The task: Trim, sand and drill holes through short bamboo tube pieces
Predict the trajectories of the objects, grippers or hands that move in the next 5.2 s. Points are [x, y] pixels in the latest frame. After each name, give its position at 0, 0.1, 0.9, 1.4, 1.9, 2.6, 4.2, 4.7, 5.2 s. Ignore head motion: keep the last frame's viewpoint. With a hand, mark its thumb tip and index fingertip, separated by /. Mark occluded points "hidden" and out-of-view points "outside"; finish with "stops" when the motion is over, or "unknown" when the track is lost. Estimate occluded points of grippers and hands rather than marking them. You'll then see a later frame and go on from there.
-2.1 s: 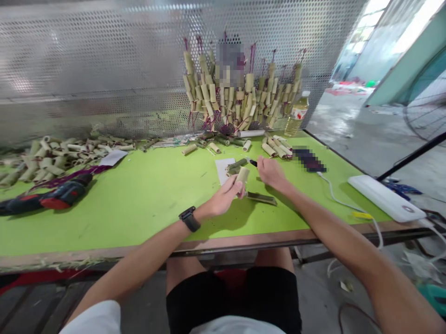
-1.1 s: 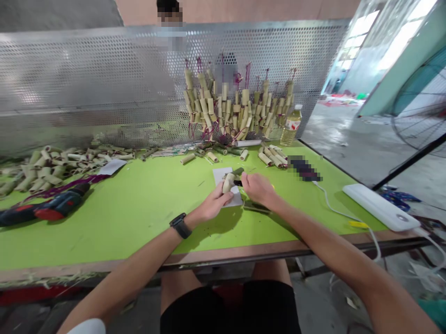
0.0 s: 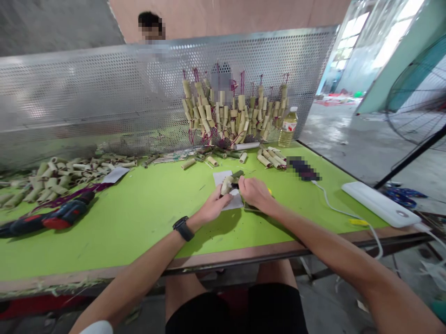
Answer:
pale shaved bamboo tube: [226, 186] [231, 189] [219, 181] [223, 182] [224, 187] [226, 186] [164, 177] [166, 177] [224, 181]
yellow and black utility knife: [242, 187] [250, 175] [246, 178] [244, 181] [243, 187] [242, 185] [249, 175] [247, 175] [244, 178]
left hand: [234, 196]/[233, 192] [238, 199]/[236, 191] [225, 181]/[222, 179] [230, 184]/[228, 179] [224, 180]/[228, 190] [230, 184]/[230, 193] [175, 169]/[180, 175] [173, 173]/[176, 175] [230, 185]/[227, 187]
right hand: [241, 177]/[243, 192] [250, 169]/[250, 186] [246, 171]/[251, 186] [242, 172]/[248, 188] [236, 178]/[245, 191] [239, 174]/[245, 190] [246, 167]/[252, 184] [244, 168]/[249, 184] [240, 171]/[246, 186]

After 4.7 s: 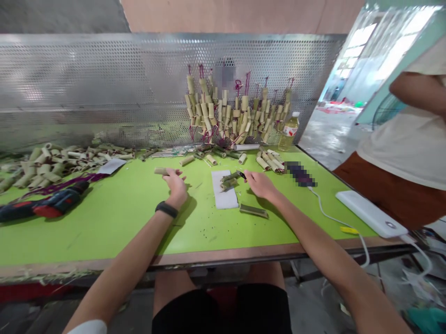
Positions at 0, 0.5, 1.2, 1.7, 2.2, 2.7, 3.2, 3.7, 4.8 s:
pale shaved bamboo tube: [164, 172] [222, 181] [225, 185] [228, 187] [215, 179] [221, 186] [223, 185] [227, 190] [225, 185]
yellow and black utility knife: [245, 176] [243, 179] [238, 188] [257, 169] [245, 177] [235, 189] [236, 189] [240, 181] [237, 189]
left hand: [172, 169]/[175, 171] [229, 185]/[225, 187] [231, 189]/[229, 189] [231, 188]/[226, 197] [218, 173]/[215, 180] [222, 180]/[226, 182] [231, 195]/[230, 184] [236, 201]/[234, 193] [233, 194]/[233, 187]
right hand: [243, 169]/[247, 185] [239, 171]/[244, 186] [234, 178]/[239, 193] [255, 165]/[253, 179] [245, 169]/[247, 187] [231, 181]/[237, 196] [233, 180]/[238, 196] [242, 176]/[244, 191] [238, 178]/[241, 192]

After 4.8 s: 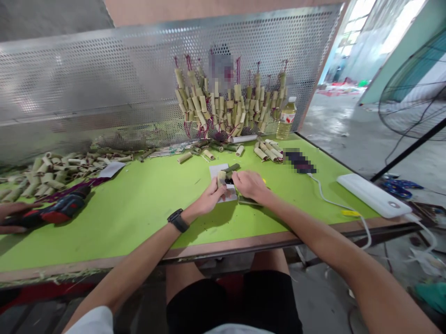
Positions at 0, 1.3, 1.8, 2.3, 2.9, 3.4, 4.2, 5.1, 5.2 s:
pale shaved bamboo tube: [222, 179] [220, 180] [231, 187] [220, 178] stops
yellow and black utility knife: [235, 182] [232, 184] [251, 165] [235, 179] [232, 185] [233, 182] [235, 178] [239, 175] [238, 177]
left hand: [230, 187]/[230, 181] [229, 187]/[226, 179] [234, 191]/[233, 186] [226, 180]/[225, 175] [227, 185]/[226, 177] [229, 183]/[228, 176] [231, 184]/[229, 188] [218, 178]/[223, 173] [217, 179]/[222, 172]
right hand: [236, 171]/[239, 184] [229, 175]/[236, 190] [249, 160]/[248, 176] [233, 170]/[237, 186] [230, 176]/[236, 191] [231, 174]/[237, 188] [239, 167]/[241, 182] [237, 168]/[245, 181] [235, 170]/[243, 183]

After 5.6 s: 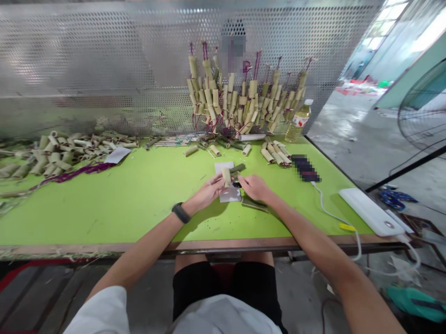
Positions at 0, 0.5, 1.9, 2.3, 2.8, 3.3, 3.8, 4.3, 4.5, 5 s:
pale shaved bamboo tube: [226, 177] [231, 178] [223, 175] [227, 180] [230, 182] [244, 178] [247, 188] [251, 176] [249, 174] [242, 183]
yellow and black utility knife: [240, 185] [253, 173] [245, 180] [242, 182] [253, 173] [268, 177] stops
white sandpaper sheet: [228, 184] [228, 184] [228, 184] [228, 184] [228, 184] [228, 184] [228, 184] [224, 178] [218, 178] [218, 182]
long dark green bamboo piece: [255, 205] [255, 205] [255, 205] [255, 205] [255, 205] [255, 205] [255, 205] [248, 182] [248, 168] [251, 165]
dark green bamboo piece: [237, 169] [237, 169] [237, 169] [237, 169] [237, 169] [237, 169] [238, 169] [226, 154] [210, 161] [206, 164]
short olive bamboo piece: [233, 177] [233, 177] [233, 177] [233, 177] [233, 177] [228, 179] [235, 176] [223, 174] [217, 174] [203, 172]
left hand: [225, 182]/[229, 172] [229, 183]/[232, 176] [227, 178]/[227, 170] [232, 184]/[232, 176] [230, 187]/[230, 178] [229, 186]/[229, 179] [235, 179]/[234, 172] [227, 163]/[220, 163] [215, 166]/[206, 166] [221, 189]/[219, 177]
right hand: [236, 178]/[243, 191] [252, 166]/[254, 179] [241, 171]/[248, 187] [238, 172]/[245, 188] [253, 164]/[252, 174] [242, 170]/[246, 187] [241, 179]/[252, 199] [251, 168]/[253, 184] [249, 166]/[250, 182] [242, 173]/[248, 188]

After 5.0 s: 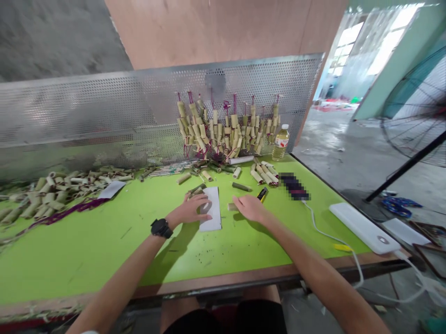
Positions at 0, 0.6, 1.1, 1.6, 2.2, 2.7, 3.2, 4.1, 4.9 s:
pale shaved bamboo tube: [233, 207] [229, 211] [227, 214] [222, 212] [226, 211] [230, 210] [238, 211] [227, 213] [226, 211]
white sandpaper sheet: [210, 209] [224, 223] stops
left hand: [214, 215]/[212, 203] [227, 232]/[224, 209] [230, 234]/[224, 205] [230, 236]/[223, 205] [228, 235]/[221, 205] [227, 235]/[222, 206] [226, 235]/[222, 208] [226, 239]/[224, 208] [226, 240]/[224, 208]
right hand: [233, 196]/[240, 211] [228, 200]/[230, 209] [222, 205]/[225, 212] [224, 205]/[227, 210] [228, 200]/[235, 208] [227, 196]/[231, 212] [231, 192]/[230, 207] [221, 206]/[229, 213] [222, 205]/[231, 213]

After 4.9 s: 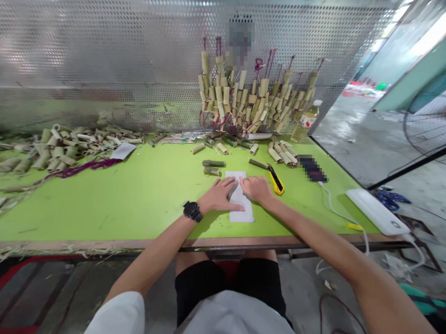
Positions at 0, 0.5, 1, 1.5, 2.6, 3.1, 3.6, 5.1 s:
right hand: [240, 178]/[246, 187] [238, 173]/[243, 180] [239, 172]/[242, 177] [236, 176]/[240, 182] [236, 176]/[242, 183] [238, 176]/[245, 183] [237, 173]/[246, 182] [237, 182]/[243, 188]

